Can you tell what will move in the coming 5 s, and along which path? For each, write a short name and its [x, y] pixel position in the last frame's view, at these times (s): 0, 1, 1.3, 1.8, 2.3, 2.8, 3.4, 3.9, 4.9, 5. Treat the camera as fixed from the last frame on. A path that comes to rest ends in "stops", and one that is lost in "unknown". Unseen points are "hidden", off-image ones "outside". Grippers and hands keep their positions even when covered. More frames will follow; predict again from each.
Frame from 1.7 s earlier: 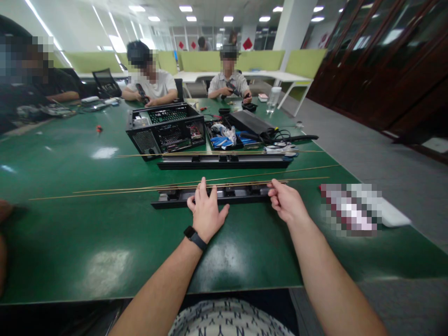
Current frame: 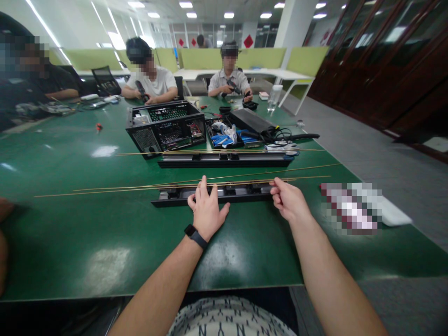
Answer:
long thin brass rod: [165, 188] [169, 188] [168, 188] [172, 188] [171, 188] [171, 188] [172, 188] stops

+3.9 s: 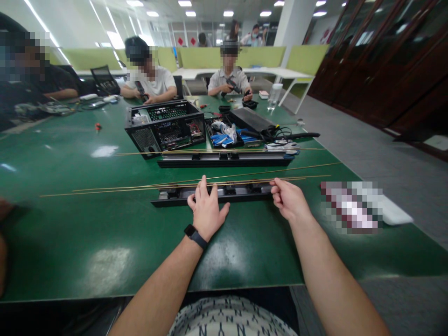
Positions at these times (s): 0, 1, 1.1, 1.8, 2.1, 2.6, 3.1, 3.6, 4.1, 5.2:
long thin brass rod: [173, 188] [175, 187] [175, 187] [177, 187] [177, 187] [180, 187] [180, 187] [183, 186] [184, 187] [180, 186]

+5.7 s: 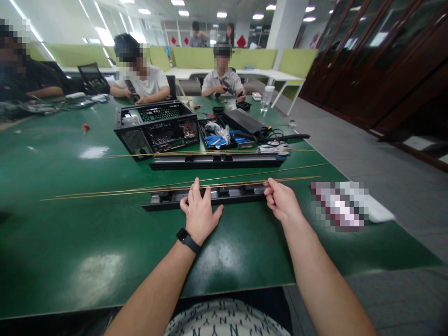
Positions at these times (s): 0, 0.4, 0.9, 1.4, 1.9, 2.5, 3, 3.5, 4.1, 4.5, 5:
long thin brass rod: [178, 189] [182, 188] [183, 188] [187, 189] [192, 187] [200, 187] [203, 186] [205, 186] [208, 186] [209, 187] [213, 186]

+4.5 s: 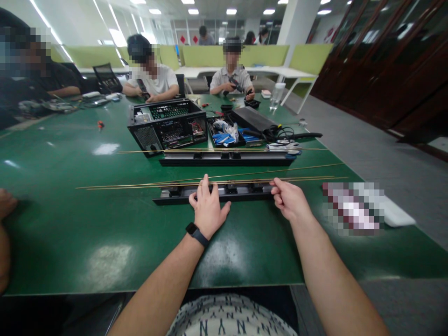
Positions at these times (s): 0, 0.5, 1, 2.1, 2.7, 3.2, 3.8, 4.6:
long thin brass rod: [217, 184] [221, 183] [226, 183] [229, 183] [235, 183] [237, 183] [238, 184] [242, 183]

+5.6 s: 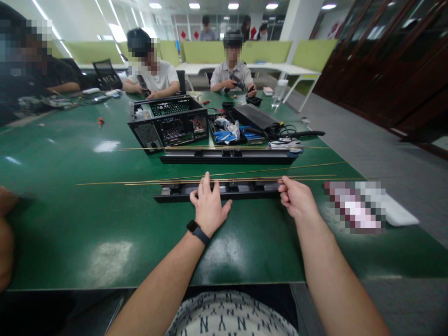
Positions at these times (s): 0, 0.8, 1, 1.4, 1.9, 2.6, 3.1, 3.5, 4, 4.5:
long thin brass rod: [251, 181] [256, 181] [257, 181] [258, 182] [261, 181] [264, 182] [269, 182] [269, 182] [273, 181] [277, 181]

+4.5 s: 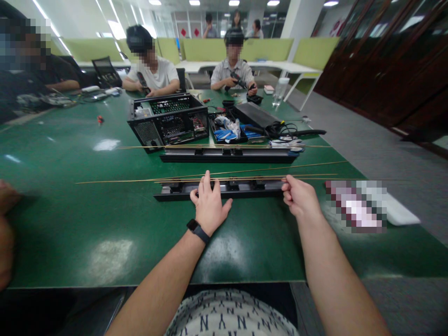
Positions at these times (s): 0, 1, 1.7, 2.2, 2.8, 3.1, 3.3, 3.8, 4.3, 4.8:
long thin brass rod: [277, 180] [279, 181] [283, 180] [286, 180] [286, 181] [288, 180] [288, 180] [292, 180] [294, 181] [299, 181]

